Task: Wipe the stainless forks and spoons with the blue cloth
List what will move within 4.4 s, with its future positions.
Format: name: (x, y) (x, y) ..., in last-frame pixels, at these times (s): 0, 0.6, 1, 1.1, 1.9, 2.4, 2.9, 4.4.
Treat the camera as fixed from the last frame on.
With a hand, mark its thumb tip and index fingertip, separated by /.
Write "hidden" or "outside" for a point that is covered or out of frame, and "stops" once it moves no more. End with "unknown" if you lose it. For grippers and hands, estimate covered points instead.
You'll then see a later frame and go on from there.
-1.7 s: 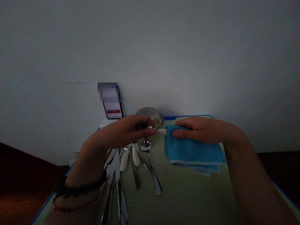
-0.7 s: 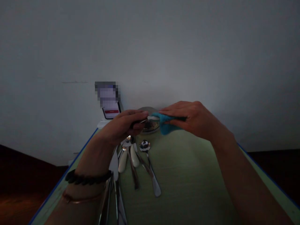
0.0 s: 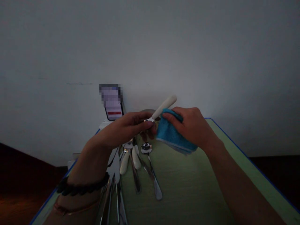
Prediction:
blue cloth: (173, 133) (181, 129) (173, 129) (176, 127) (175, 135) (167, 131) (181, 129) (178, 131)
white-handled fork: (158, 112) (159, 119) (158, 117) (159, 117) (156, 111) (153, 105) (159, 121) (159, 114)
left hand: (155, 125)/(160, 129) (159, 125)/(158, 132) (160, 123)/(157, 131) (160, 123)/(158, 131) (158, 115)/(158, 117) (161, 115)/(157, 120) (155, 123)/(155, 129) (160, 119)/(161, 119)
right hand: (165, 115)/(170, 121) (176, 105)/(181, 109) (170, 111)/(166, 106) (174, 108)/(173, 103) (165, 115)/(169, 111) (161, 116)/(162, 112) (172, 116)/(171, 112) (165, 118)/(165, 115)

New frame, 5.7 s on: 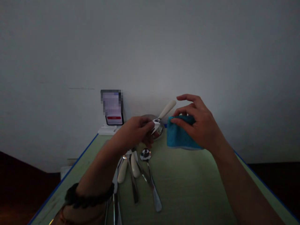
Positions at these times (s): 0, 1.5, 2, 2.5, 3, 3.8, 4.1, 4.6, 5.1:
blue cloth: (181, 134) (181, 134) (190, 144) (183, 151) (182, 150) (182, 145) (174, 148) (173, 140) (172, 133)
white-handled fork: (162, 116) (164, 120) (164, 120) (164, 124) (164, 126) (162, 126) (159, 125) (158, 123) (158, 122)
left hand: (159, 125)/(158, 133) (154, 119)/(158, 127) (152, 122)/(157, 126) (156, 127)/(157, 132) (164, 130)/(157, 142) (164, 130)/(160, 140) (164, 129)/(164, 129) (162, 124)/(159, 134) (155, 125)/(154, 135)
right hand: (173, 121)/(173, 117) (172, 116)/(172, 115) (180, 118)/(178, 116) (172, 124)/(170, 124) (168, 127)/(167, 126) (169, 123)/(170, 121) (163, 125)/(163, 123) (167, 119)/(162, 119) (172, 120)/(168, 114)

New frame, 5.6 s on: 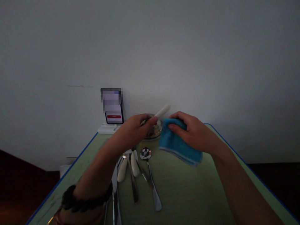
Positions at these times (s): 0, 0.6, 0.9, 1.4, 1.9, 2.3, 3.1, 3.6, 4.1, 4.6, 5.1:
blue cloth: (178, 142) (167, 136) (169, 133) (172, 124) (167, 126) (174, 121) (172, 124) (181, 121) (187, 120) (186, 122) (172, 125)
white-handled fork: (157, 116) (155, 106) (156, 109) (155, 116) (155, 117) (158, 115) (158, 119) (159, 118) (163, 115) (164, 119) (158, 122)
left hand: (158, 120)/(156, 127) (160, 115)/(156, 120) (163, 116)/(157, 122) (153, 121)/(154, 128) (155, 122)/(155, 129) (155, 120)/(155, 129) (159, 123)/(155, 136) (156, 124)/(153, 134) (160, 116)/(164, 116) (163, 125)/(168, 114) (165, 128)/(163, 134)
right hand: (170, 125)/(168, 123) (161, 128)/(158, 124) (163, 122)/(168, 120) (169, 121)/(163, 113) (165, 121)/(162, 114) (170, 118)/(167, 110) (166, 121)/(165, 116) (176, 111)/(175, 106) (180, 108)/(181, 104) (182, 105)/(181, 100) (167, 117)/(165, 112)

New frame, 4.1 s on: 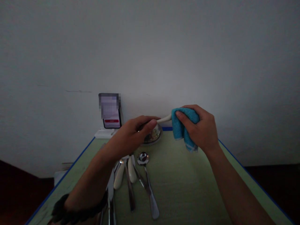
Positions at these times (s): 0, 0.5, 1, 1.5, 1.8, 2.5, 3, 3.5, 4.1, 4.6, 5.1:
blue cloth: (184, 126) (183, 128) (170, 131) (169, 129) (177, 127) (183, 124) (191, 123) (179, 126) (168, 129) (175, 128) (174, 126)
white-handled fork: (161, 121) (162, 125) (156, 128) (163, 120) (163, 125) (161, 129) (163, 129) (157, 127) (159, 125) stops
left hand: (158, 123)/(162, 121) (161, 131)/(166, 120) (162, 135)/(161, 140) (163, 132)/(157, 139) (160, 137)/(156, 144) (158, 141)/(158, 148) (158, 144)/(158, 149) (157, 136)/(154, 144) (161, 133)/(158, 141) (161, 132)/(159, 133) (160, 131)/(158, 135)
right hand: (178, 114)/(179, 110) (179, 111)/(178, 106) (165, 123)/(163, 118) (165, 123)/(164, 117) (177, 113)/(176, 108) (180, 112)/(181, 108) (186, 110)/(185, 106) (174, 121)/(171, 116) (164, 125)/(161, 121) (171, 121)/(169, 117) (170, 121)/(169, 118)

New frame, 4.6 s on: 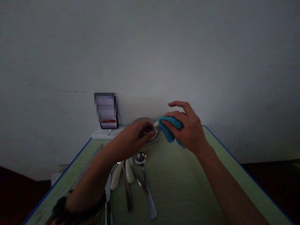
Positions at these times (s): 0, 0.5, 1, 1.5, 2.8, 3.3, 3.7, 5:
blue cloth: (171, 128) (170, 127) (185, 120) (184, 124) (172, 165) stops
white-handled fork: (156, 124) (156, 127) (157, 121) (157, 123) (186, 148) (215, 135) hidden (213, 137)
left hand: (156, 133)/(155, 133) (155, 131)/(154, 136) (154, 128)/(154, 131) (151, 130)/(150, 132) (181, 150)/(178, 144) (189, 158)/(186, 156) (187, 158)/(185, 154) (151, 155)/(153, 155)
right hand: (166, 122)/(165, 118) (165, 122)/(164, 118) (180, 111)/(180, 108) (178, 114)/(179, 113) (185, 151)/(182, 156) (211, 137)/(212, 133) unknown

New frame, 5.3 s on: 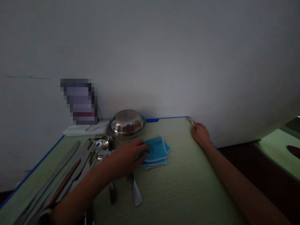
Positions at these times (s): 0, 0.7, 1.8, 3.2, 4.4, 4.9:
white-handled fork: (192, 122) hidden (191, 130) stops
left hand: (146, 155)/(148, 155) (148, 159)/(150, 158) (96, 150)/(92, 156) (69, 182)/(68, 172) (115, 158)/(102, 149) (104, 156)/(100, 156)

